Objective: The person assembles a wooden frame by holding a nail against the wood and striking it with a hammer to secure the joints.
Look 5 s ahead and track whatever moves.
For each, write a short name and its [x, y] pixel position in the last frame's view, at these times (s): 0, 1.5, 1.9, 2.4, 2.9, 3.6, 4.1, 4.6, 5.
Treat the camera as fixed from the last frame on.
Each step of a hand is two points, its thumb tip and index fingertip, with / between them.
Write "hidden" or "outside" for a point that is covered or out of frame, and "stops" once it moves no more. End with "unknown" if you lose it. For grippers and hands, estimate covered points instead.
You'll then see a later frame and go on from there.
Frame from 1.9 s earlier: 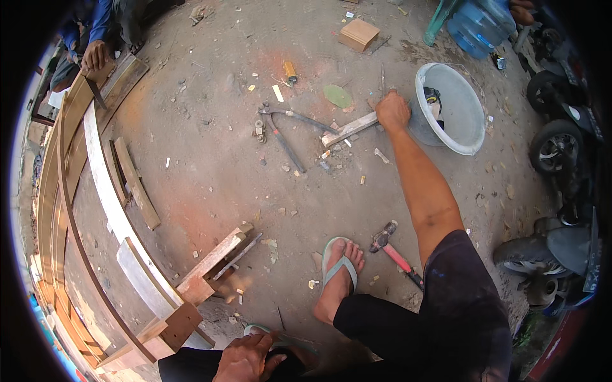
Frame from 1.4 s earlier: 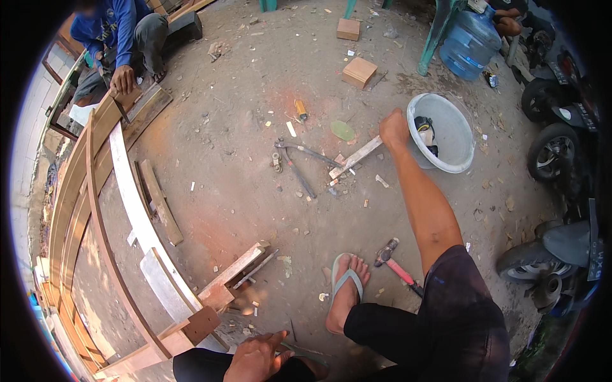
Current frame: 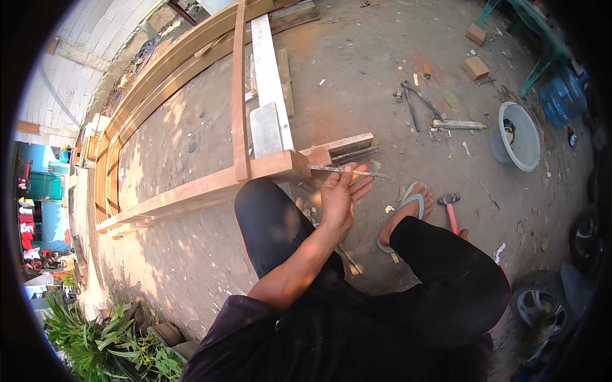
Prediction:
ball-peen hammer with pink handle: [452, 221] [416, 209] [415, 215] [413, 214] [419, 208] [417, 216] [405, 219] [410, 219] [414, 218]
thin metal punch rod: [346, 171] [341, 157] [340, 158] [336, 157] [341, 154] [334, 155] [333, 153] [338, 170] [335, 157]
left hand: [352, 165]/[359, 167] [338, 153]/[345, 152] [337, 154]/[343, 154] [335, 152]/[342, 154] [334, 150]/[342, 152] [333, 148]/[347, 151] [347, 163]/[334, 156] [352, 177]/[341, 173] [356, 159]/[340, 161]
right hand: [454, 235]/[461, 234] [420, 202]/[410, 202] [418, 210]/[411, 210] [421, 203]/[410, 207] [418, 196]/[409, 202] [420, 208]/[413, 214] [409, 207]/[405, 214] [413, 209]/[408, 213] [417, 208]/[412, 216]

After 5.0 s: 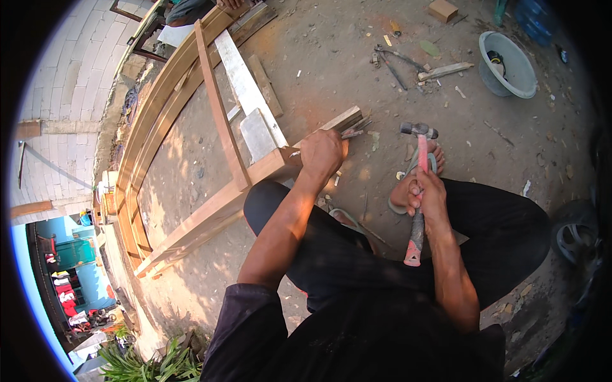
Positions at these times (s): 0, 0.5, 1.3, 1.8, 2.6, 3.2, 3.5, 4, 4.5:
ball-peen hammer with pink handle: [423, 180] [439, 168] [429, 163] [437, 170] [427, 174] [428, 176] [429, 176] [410, 181] [400, 174]
thin metal punch rod: [327, 143] [326, 141] [325, 140] [325, 142] [346, 149] [327, 144] [328, 142] [327, 143] [322, 141]
left hand: [348, 139]/[334, 145] [345, 134]/[329, 143] [344, 136]/[330, 141] [344, 139]/[333, 144] [369, 149]/[348, 148] [354, 132]/[334, 146] [354, 130]/[333, 142] [348, 128]/[330, 141] [343, 129]/[329, 139]
right hand: [421, 169]/[418, 178] [436, 155]/[428, 164] [418, 155]/[415, 162] [432, 162]/[428, 169] [424, 164]/[420, 172] [424, 164]/[423, 171] [426, 164]/[422, 172] [410, 169]/[407, 174] [396, 167]/[397, 176]

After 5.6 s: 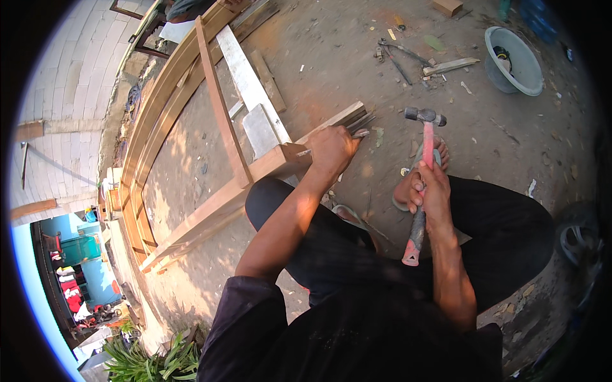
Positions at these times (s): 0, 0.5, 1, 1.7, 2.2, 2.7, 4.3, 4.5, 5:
ball-peen hammer with pink handle: [427, 173] [427, 173] [437, 159] [430, 153] [418, 163] [420, 163] [413, 179] [435, 167] [403, 172]
thin metal punch rod: [332, 143] [326, 138] [327, 136] [324, 134] [317, 136] [330, 129] [327, 140] [327, 138] [321, 139]
left hand: [360, 139]/[341, 143] [353, 133]/[334, 136] [348, 130]/[334, 132] [344, 129]/[331, 130] [350, 126]/[334, 136] [346, 122]/[338, 129] [347, 127]/[334, 139] [346, 130]/[333, 138] [342, 131]/[330, 137]
right hand: [421, 162]/[421, 171] [422, 162]/[421, 169] [430, 146]/[425, 152] [420, 140]/[417, 149] [417, 154]/[415, 164] [419, 155]/[413, 163] [410, 172]/[408, 182] [437, 155]/[429, 164] [402, 166]/[401, 176]

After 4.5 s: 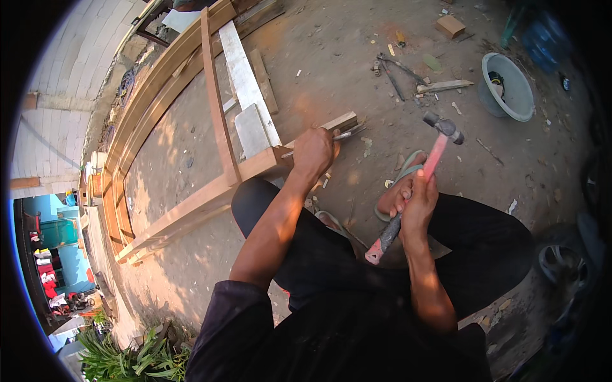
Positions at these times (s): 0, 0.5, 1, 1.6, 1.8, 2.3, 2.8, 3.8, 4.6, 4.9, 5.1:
ball-peen hammer with pink handle: [422, 181] [390, 184] [410, 190] [404, 191] [404, 185] [401, 171] [431, 159] [408, 182] [406, 200] [405, 212] [411, 208]
thin metal punch rod: [318, 144] [312, 145] [311, 137] [303, 129] [310, 137] [309, 141] [313, 138] [305, 129] [318, 149] [310, 144] [315, 147]
left hand: [337, 138]/[324, 146] [333, 140]/[321, 144] [333, 126]/[321, 138] [324, 111]/[316, 129] [329, 120]/[320, 136] [331, 130]/[320, 137] [334, 130]/[321, 135] [327, 109]/[319, 129] [344, 149]/[325, 157] [333, 138]/[320, 143] [336, 144]/[322, 146]
right hand: [425, 170]/[416, 178] [390, 178]/[388, 187] [406, 180]/[404, 191] [402, 182]/[396, 191] [407, 175]/[397, 183] [402, 159]/[399, 168] [417, 150]/[409, 160] [402, 174]/[398, 184] [406, 187]/[398, 193] [406, 199]/[397, 205] [408, 198]/[403, 204]

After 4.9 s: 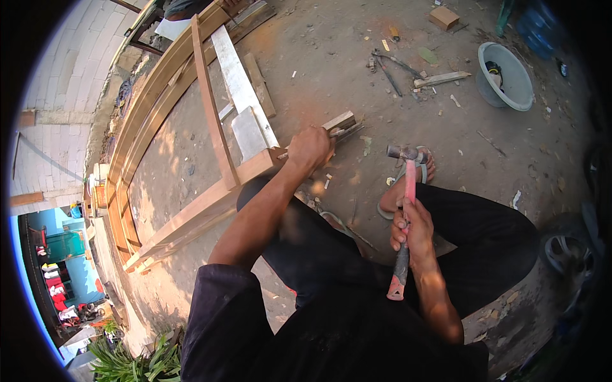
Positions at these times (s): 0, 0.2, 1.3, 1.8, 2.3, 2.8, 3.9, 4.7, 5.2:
ball-peen hammer with pink handle: [408, 210] [414, 207] [407, 209] [408, 208] [413, 177] [407, 173] [449, 170] [412, 180] [407, 186]
thin metal punch rod: [311, 145] [316, 148] [320, 149] [314, 144] [316, 144] [313, 142] [317, 142] [327, 137] [315, 144]
left hand: [333, 138]/[320, 143] [336, 144]/[322, 146] [352, 142]/[334, 150] [343, 138]/[325, 145] [341, 135]/[325, 144] [337, 130]/[321, 141] [339, 134]/[324, 138] [350, 130]/[337, 132] [340, 138]/[327, 143]
right hand: [409, 197]/[400, 204] [410, 196]/[405, 203] [404, 196]/[398, 201] [405, 196]/[399, 201] [409, 165]/[401, 170] [401, 166]/[398, 172] [443, 157]/[435, 166] [414, 169]/[410, 178] [402, 175]/[400, 182]

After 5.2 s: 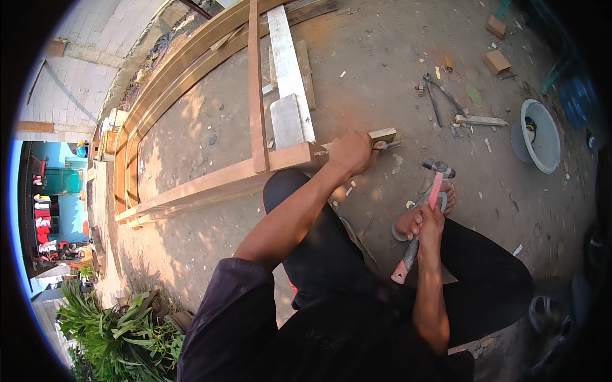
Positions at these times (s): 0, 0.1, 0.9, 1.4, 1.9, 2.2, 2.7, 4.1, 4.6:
ball-peen hammer with pink handle: [428, 213] [425, 211] [396, 218] [421, 205] [418, 213] [406, 206] [400, 209] [409, 197] [402, 186]
left hand: [377, 150]/[362, 151] [377, 155]/[361, 152] [356, 167]/[346, 155] [381, 149]/[367, 147] [378, 146]/[363, 149] [376, 144]/[359, 145] [372, 149]/[361, 149] [310, 124]/[302, 131] [308, 126]/[303, 143]
right hand: [427, 201]/[423, 208] [424, 202]/[419, 209] [400, 204]/[390, 213] [416, 200]/[414, 209] [411, 204]/[409, 212] [399, 200]/[402, 204] [392, 200]/[395, 207] [398, 187]/[410, 180] [404, 127]/[382, 117]

